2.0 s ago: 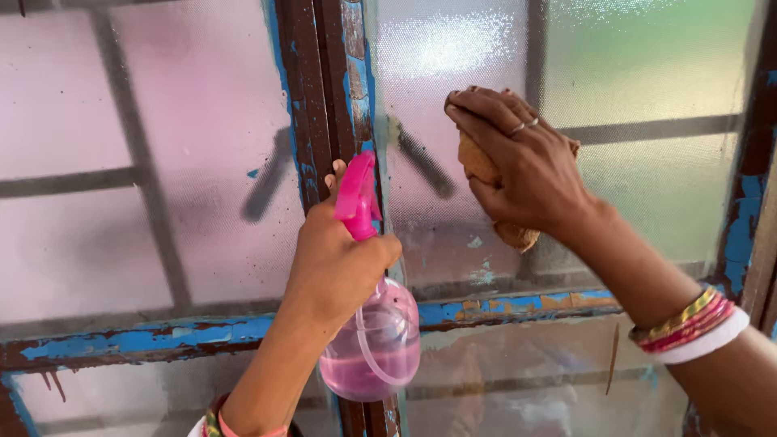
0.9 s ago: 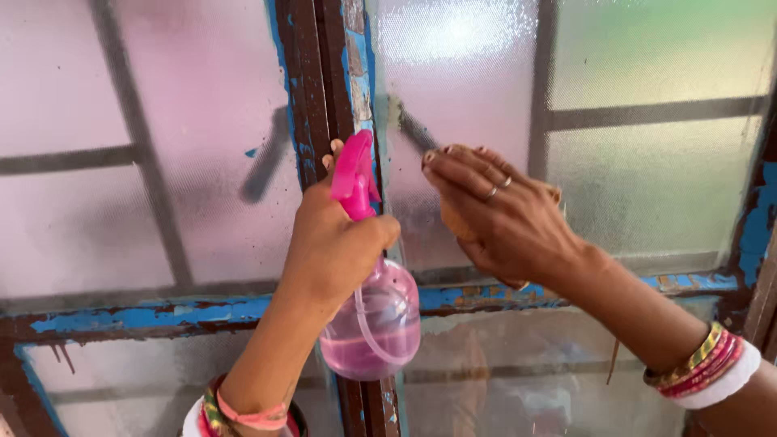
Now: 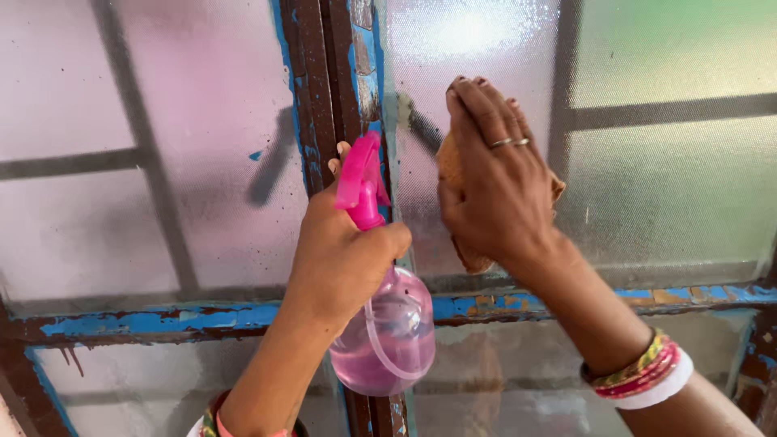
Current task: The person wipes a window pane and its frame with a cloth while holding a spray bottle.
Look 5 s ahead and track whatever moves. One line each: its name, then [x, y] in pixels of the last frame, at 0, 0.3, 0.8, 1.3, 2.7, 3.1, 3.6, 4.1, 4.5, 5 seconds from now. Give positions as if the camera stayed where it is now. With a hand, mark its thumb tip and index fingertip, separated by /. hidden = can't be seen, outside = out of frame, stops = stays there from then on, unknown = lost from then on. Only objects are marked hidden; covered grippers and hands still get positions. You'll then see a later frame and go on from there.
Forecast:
pink spray bottle: [378, 286] [379, 288] [382, 285] [382, 285] [380, 288] [484, 290] [495, 277] stops
orange-brown cloth: [486, 194] [590, 185] [542, 183] [620, 171] [647, 155] [656, 151] [748, 150] [616, 175] [769, 159] [616, 166]
left hand: [400, 237]/[399, 195] [401, 238]/[394, 215] [397, 241]/[392, 209] [397, 239]/[390, 200] [399, 238]/[390, 218] [510, 237]/[500, 217] [520, 233]/[509, 213] [518, 232]/[507, 214] [517, 233]/[505, 210] [519, 234]/[506, 223]
right hand: [454, 172]/[457, 96] [580, 159]/[601, 73] [522, 161]/[539, 80] [608, 146]/[634, 60] [634, 127]/[661, 39] [640, 136]/[678, 38] [749, 126]/outside [581, 170]/[605, 77] [757, 132]/outside [603, 136]/[639, 47]

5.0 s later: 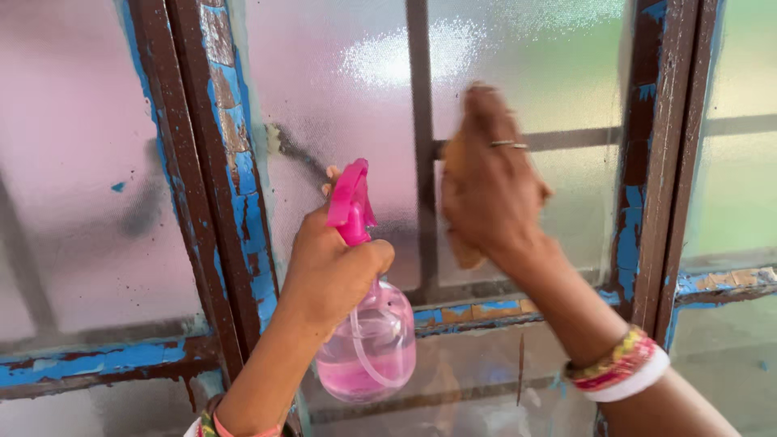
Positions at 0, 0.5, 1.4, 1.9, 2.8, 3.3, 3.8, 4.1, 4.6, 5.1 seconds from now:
pink spray bottle: [363, 297] [361, 299] [361, 297] [327, 316] [332, 324] [275, 343] [322, 344] [358, 341] [425, 328] [442, 352]
orange-brown cloth: [476, 189] [506, 185] [457, 195] [535, 189] [491, 191] [390, 241] [544, 207] [460, 245] [564, 203] [520, 236]
left hand: [385, 254]/[374, 245] [382, 255]/[373, 247] [386, 251]/[381, 184] [357, 261]/[350, 186] [357, 263]/[357, 225] [302, 284]/[287, 194] [344, 290]/[329, 198] [379, 287]/[367, 194] [446, 268]/[443, 209] [455, 290]/[442, 239]
right hand: [466, 163]/[478, 89] [494, 164]/[498, 88] [438, 177]/[446, 102] [529, 162]/[563, 100] [484, 170]/[509, 95] [363, 228]/[341, 174] [541, 186]/[569, 122] [447, 226]/[451, 158] [555, 182]/[578, 116] [507, 214]/[532, 145]

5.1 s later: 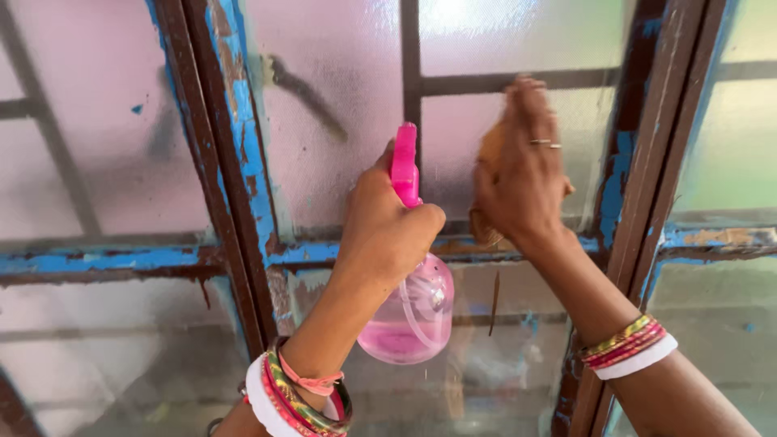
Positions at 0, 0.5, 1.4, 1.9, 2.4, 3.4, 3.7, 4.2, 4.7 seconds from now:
pink spray bottle: [406, 265] [362, 287] outside outside outside outside hidden hidden hidden
orange-brown cloth: [506, 176] [507, 195] outside outside outside [468, 127] [453, 134] [513, 138] [432, 138]
left hand: [422, 213]/[419, 168] [381, 239]/[379, 195] [362, 426]/[346, 354] outside/[353, 409] outside/[328, 408] [361, 116]/[340, 48] [358, 113]/[338, 46] [362, 117]/[340, 52] [351, 116]/[339, 49]
right hand: [497, 154]/[525, 83] [488, 195]/[490, 119] outside/[388, 413] outside outside [448, 118]/[425, 49] [436, 119]/[431, 37] [512, 119]/[535, 44] [414, 131]/[410, 48]

